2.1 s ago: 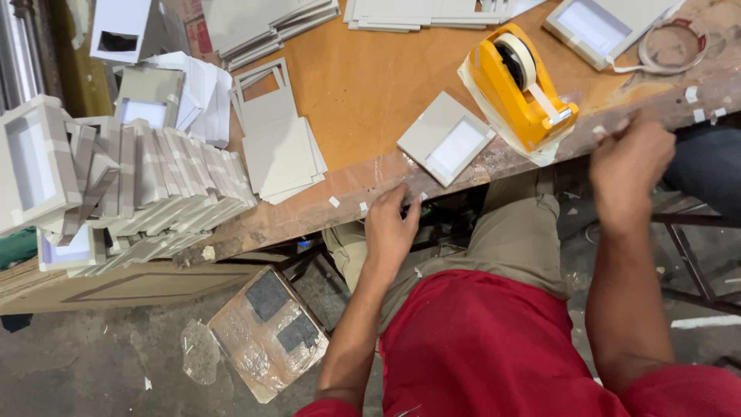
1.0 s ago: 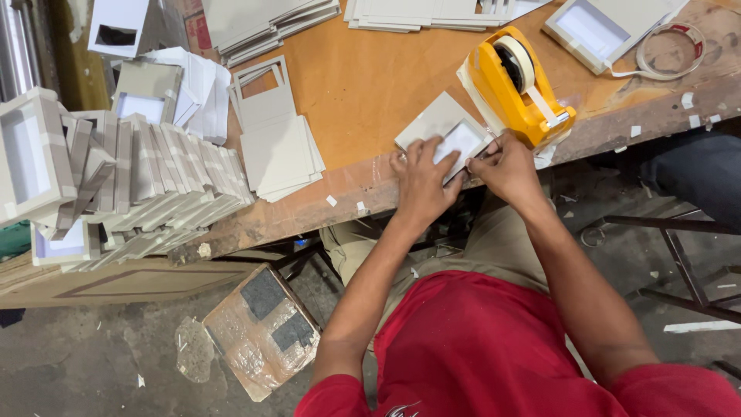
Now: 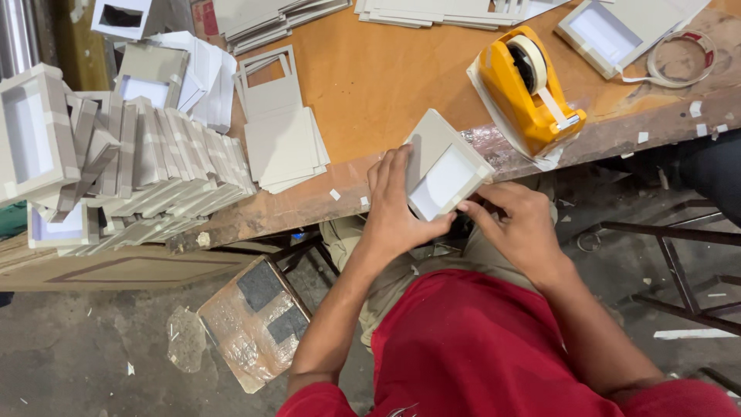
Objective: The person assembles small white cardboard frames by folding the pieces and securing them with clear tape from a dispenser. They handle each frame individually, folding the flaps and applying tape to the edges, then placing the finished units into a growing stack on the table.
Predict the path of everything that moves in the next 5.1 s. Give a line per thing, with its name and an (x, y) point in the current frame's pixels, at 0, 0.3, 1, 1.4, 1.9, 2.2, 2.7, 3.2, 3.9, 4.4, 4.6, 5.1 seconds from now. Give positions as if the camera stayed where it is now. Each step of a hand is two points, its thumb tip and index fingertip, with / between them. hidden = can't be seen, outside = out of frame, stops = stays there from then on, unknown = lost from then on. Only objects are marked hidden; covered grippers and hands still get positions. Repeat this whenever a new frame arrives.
folded white cardboard frame box: (445, 166) (460, 210) (364, 248) (387, 232) (379, 155) (381, 149) (380, 146) (394, 147) stops
left hand: (447, 216)/(406, 146) (456, 273)/(434, 181) (386, 287)/(319, 237) (397, 272)/(347, 210) (341, 148)/(386, 119) (368, 154)/(350, 131) (398, 191)/(356, 130) (417, 183)/(409, 170) (416, 180)/(410, 173) (413, 184)/(380, 132) (414, 183)/(385, 133) (413, 182)/(383, 143)
right hand: (467, 207)/(476, 193) (469, 211)/(479, 208) (457, 210)/(463, 201) (553, 119)/(563, 119) (562, 114)/(570, 109) (573, 134)/(600, 123) (581, 165)/(604, 155) (432, 174)/(447, 171) (423, 169)/(446, 170) stops

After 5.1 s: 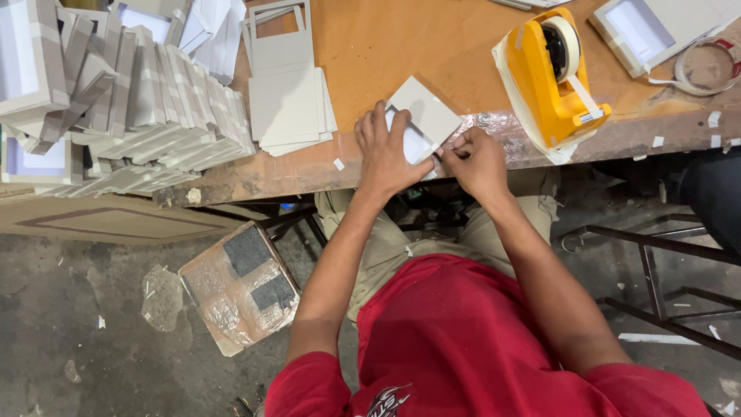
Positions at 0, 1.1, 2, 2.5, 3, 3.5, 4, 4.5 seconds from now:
folded white cardboard frame box: (415, 122) (343, 206) (404, 178) (39, 212) (22, 175) (11, 152) (39, 137) (26, 144)
left hand: (429, 159)/(405, 113) (299, 235)/(361, 177) (366, 192)/(366, 176) (35, 270)/outside unknown
right hand: (442, 151)/(461, 149) (462, 162)/(473, 162) (445, 195)/(446, 174) (462, 205)/(466, 185) (473, 213)/(480, 196) (466, 214)/(471, 199) (468, 215)/(473, 202) (461, 214)/(463, 202)

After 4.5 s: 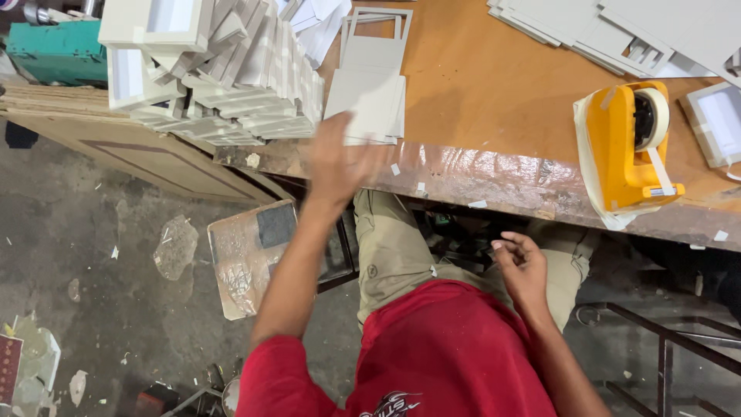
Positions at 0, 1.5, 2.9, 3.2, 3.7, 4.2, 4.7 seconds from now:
flat white cardboard blank with window: (370, 75) (485, 169) (460, 165) stops
left hand: (353, 139)/(341, 119) (483, 209)/(480, 137) (492, 129)/(487, 127) (493, 132)/(490, 135) (493, 133)/(488, 136) (495, 131)/(491, 132) (497, 133)/(494, 131)
right hand: (498, 245)/(502, 234) (502, 192)/(503, 175) (495, 214)/(483, 199) (514, 196)/(522, 181) (665, 168)/(674, 170) (675, 175)/(692, 173) (697, 245)/(708, 242)

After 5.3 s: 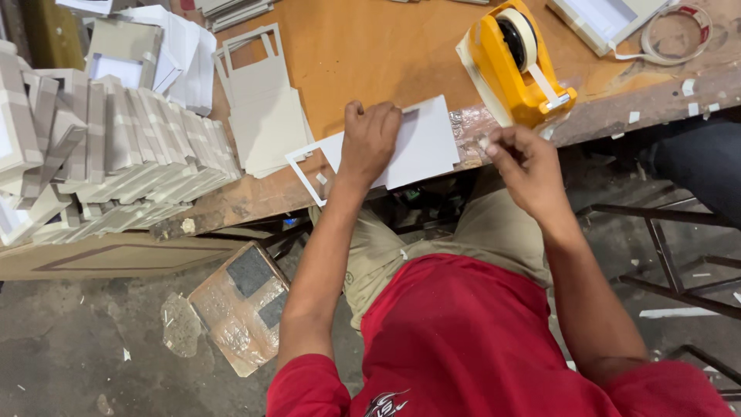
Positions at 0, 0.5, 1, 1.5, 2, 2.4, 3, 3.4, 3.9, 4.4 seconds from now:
flat white cardboard blank with window: (376, 151) (380, 158) (358, 157) (360, 165) (366, 169) (365, 173) (360, 181) (376, 183) (381, 191) (384, 195)
left hand: (389, 116)/(395, 108) (379, 112)/(378, 113) (384, 129)/(383, 123) (403, 153)/(397, 169) (408, 168)/(400, 182) (410, 174)/(405, 182) (411, 170)/(406, 181) (378, 134)/(377, 135) (394, 127)/(394, 121) (398, 122)/(400, 119)
right hand: (490, 148)/(494, 142) (427, 112)/(430, 103) (468, 113)/(481, 70) (453, 152)/(444, 104) (449, 165)/(438, 111) (449, 169)/(438, 115) (447, 164)/(462, 116) (421, 131)/(424, 122) (409, 132)/(411, 125) (406, 133)/(407, 127)

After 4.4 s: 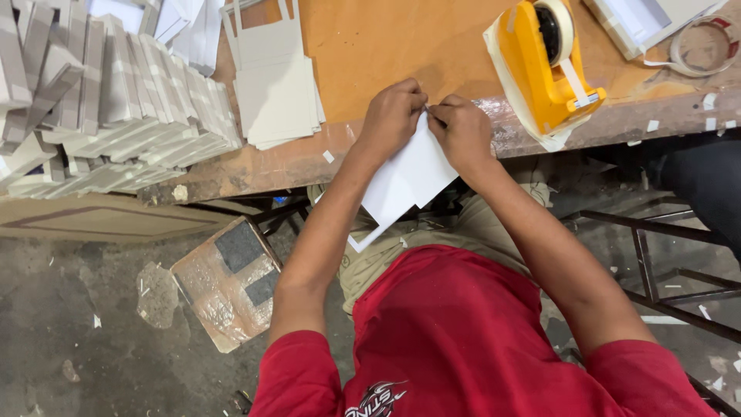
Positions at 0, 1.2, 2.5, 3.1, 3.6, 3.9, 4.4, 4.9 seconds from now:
flat white cardboard blank with window: (396, 180) (445, 156) (411, 140) (404, 150) (401, 156) (395, 169) (433, 173) (435, 177)
left hand: (421, 106)/(423, 103) (380, 121)/(373, 123) (467, 161)/(458, 166) (465, 185)/(456, 187) (463, 191)/(455, 192) (466, 201)/(456, 194) (407, 106)/(404, 104) (421, 102)/(417, 92)
right hand: (428, 119)/(429, 113) (590, 111)/(601, 109) (513, 167)/(512, 123) (502, 189)/(500, 150) (495, 194)/(498, 165) (487, 187)/(485, 165) (437, 118)/(446, 104) (434, 114)/(440, 109)

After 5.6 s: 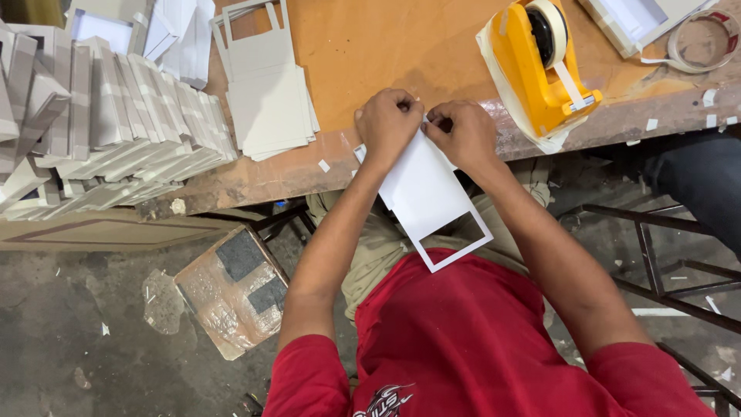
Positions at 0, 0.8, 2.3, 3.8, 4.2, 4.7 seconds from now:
flat white cardboard blank with window: (426, 192) (424, 190) (429, 147) (438, 157) (417, 140) (422, 161)
left hand: (417, 104)/(412, 109) (407, 112)/(401, 112) (349, 138)/(352, 128) (395, 145)/(399, 123) (387, 152)/(377, 141) (395, 137)/(390, 128)
right hand: (426, 127)/(432, 121) (420, 130)/(423, 123) (573, 87)/(585, 73) (461, 192)/(466, 183) (451, 172)/(460, 166) (455, 151)/(460, 136)

